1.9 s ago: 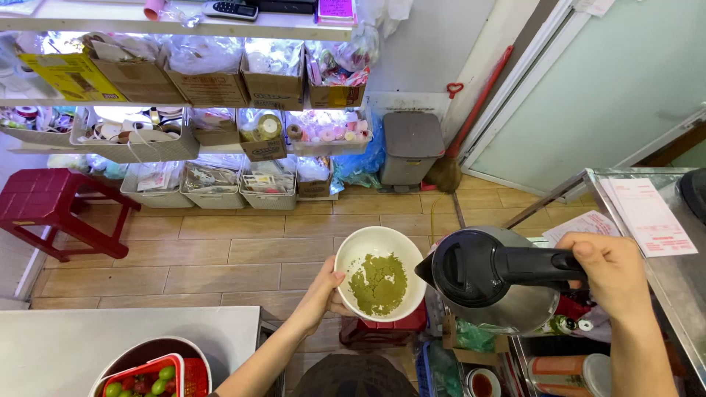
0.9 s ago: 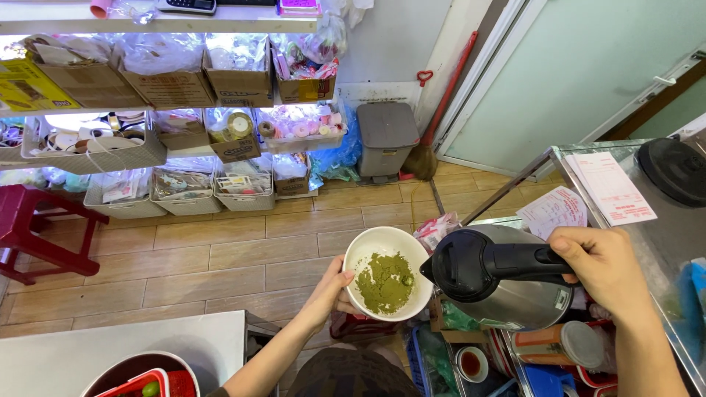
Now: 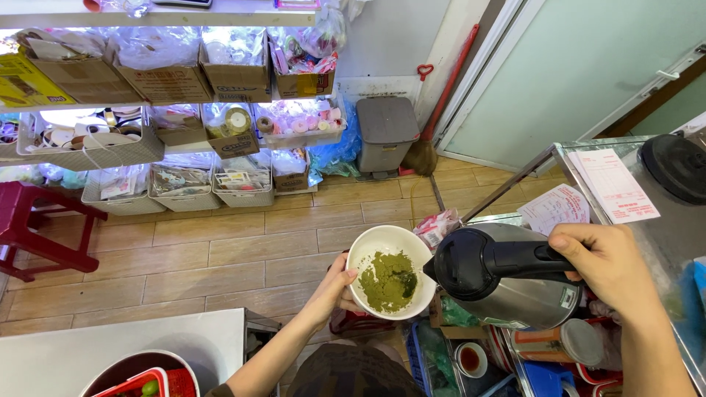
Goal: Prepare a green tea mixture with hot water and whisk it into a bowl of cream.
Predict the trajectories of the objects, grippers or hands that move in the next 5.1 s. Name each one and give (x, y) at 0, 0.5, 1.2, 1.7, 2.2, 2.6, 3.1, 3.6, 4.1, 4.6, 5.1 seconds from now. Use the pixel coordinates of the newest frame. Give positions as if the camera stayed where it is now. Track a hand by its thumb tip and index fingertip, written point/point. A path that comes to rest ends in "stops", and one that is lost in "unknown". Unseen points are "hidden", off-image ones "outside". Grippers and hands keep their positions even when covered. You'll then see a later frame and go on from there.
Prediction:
white bowl of green tea mixture: (390, 272) (390, 275) (386, 273) (375, 272) (351, 271) (345, 273) (339, 278) (400, 281) (372, 282) (377, 279) (328, 311)
steel electric kettle with black handle: (503, 275) (504, 275) (503, 275) (545, 266) outside outside outside (700, 131) outside (684, 114) hidden
left hand: (352, 268)/(361, 256) (351, 270)/(359, 258) (347, 269)/(356, 255) (337, 268)/(345, 255) (320, 273)/(326, 261) (317, 275)/(318, 265) (309, 283)/(312, 265) (366, 280)/(366, 259) (341, 285)/(340, 271) (342, 289)/(339, 265) (290, 344)/(287, 312)
right hand: (553, 236)/(554, 252) (553, 238)/(554, 251) (566, 236)/(559, 256) outside/(646, 262) outside outside outside outside outside outside (501, 71)/(499, 77)

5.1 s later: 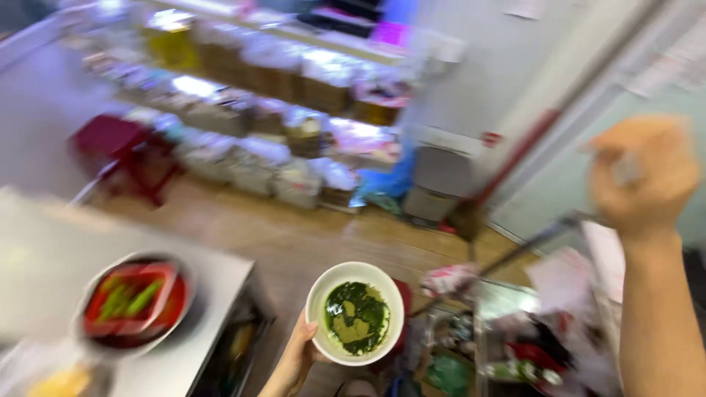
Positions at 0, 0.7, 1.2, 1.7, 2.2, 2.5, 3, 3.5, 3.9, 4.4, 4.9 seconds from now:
white bowl of green tea mixture: (355, 313) outside outside outside outside outside outside outside outside outside outside
left hand: (312, 321)/(321, 298) outside outside outside outside outside outside outside outside outside unknown
right hand: (611, 148)/(607, 152) (175, 321)/(161, 321) outside outside outside outside outside outside outside outside outside

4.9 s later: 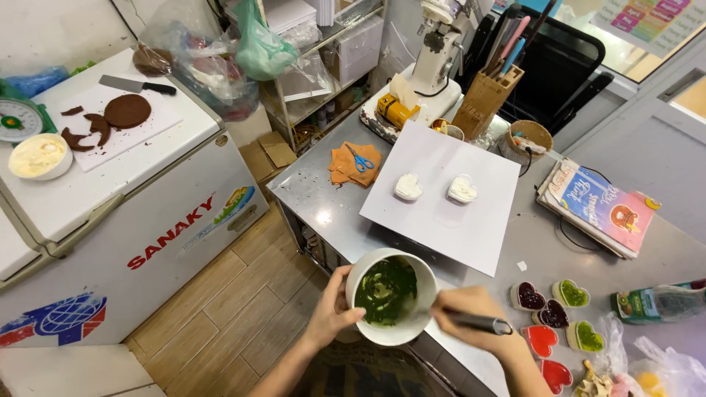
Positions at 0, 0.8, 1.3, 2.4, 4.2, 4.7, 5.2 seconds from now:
white bowl of green tea mixture: (392, 297) (394, 286) (369, 293) outside hidden outside outside
metal wire whisk: (441, 313) (433, 324) (400, 312) outside hidden outside outside
left hand: (362, 308)/(361, 269) (373, 306)/(359, 262) (340, 324)/(331, 291) outside unknown
right hand: (427, 314)/(436, 312) (417, 321)/(421, 315) (397, 337)/(402, 331) outside unknown

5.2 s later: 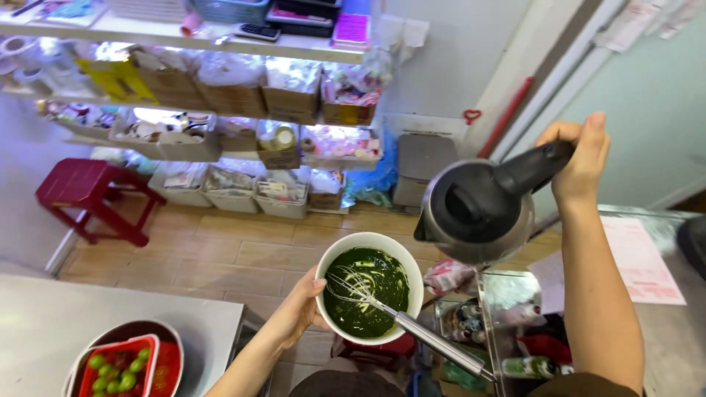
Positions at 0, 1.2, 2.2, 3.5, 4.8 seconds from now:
white bowl of green tea mixture: (368, 288) (379, 293) (379, 296) hidden (435, 309)
steel electric kettle with black handle: (481, 210) (478, 230) (488, 247) outside outside
metal wire whisk: (402, 319) (410, 323) (409, 329) hidden (466, 348)
left hand: (321, 279)/(339, 260) (334, 282)/(348, 269) (335, 283)/(351, 268) unknown
right hand: (605, 119)/(543, 158) (535, 151)/(515, 174) (604, 157)/(548, 193) outside outside

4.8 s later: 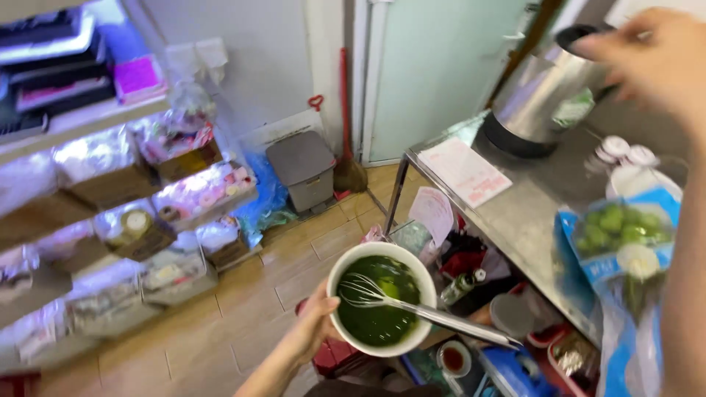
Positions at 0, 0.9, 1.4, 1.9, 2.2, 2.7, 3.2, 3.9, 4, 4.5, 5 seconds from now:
white bowl of green tea mixture: (382, 299) outside hidden hidden hidden hidden hidden hidden hidden hidden hidden
metal wire whisk: (421, 312) outside hidden hidden hidden hidden hidden hidden hidden hidden hidden
left hand: (333, 301)/(342, 272) outside outside outside unknown
right hand: (588, 60)/(613, 51) outside unknown

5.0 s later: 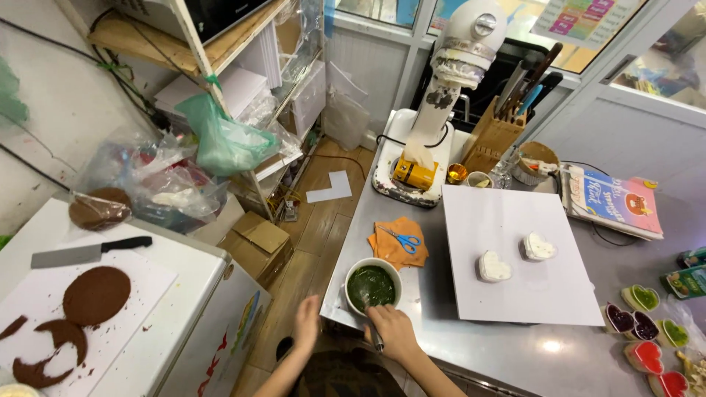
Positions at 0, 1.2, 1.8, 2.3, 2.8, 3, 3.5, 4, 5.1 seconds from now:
metal wire whisk: (372, 322) (376, 306) (373, 308) (376, 303) (379, 305) (373, 311) (380, 308) (377, 301) (374, 309)
left hand: (313, 299)/(315, 296) (363, 308)/(346, 247) (365, 304)/(348, 251) (360, 304)/(349, 254) (359, 300)/(348, 253) (360, 301)/(344, 252) (361, 301)/(340, 252) (365, 301)/(339, 254) (357, 318)/(349, 275)
right hand: (371, 328)/(375, 319) (368, 312)/(373, 303) (371, 319)/(375, 308) (376, 307)/(378, 298) (376, 308)/(380, 303) (373, 310)/(376, 301) (376, 308)/(380, 299) (381, 314)/(382, 309) (372, 318)/(374, 308)

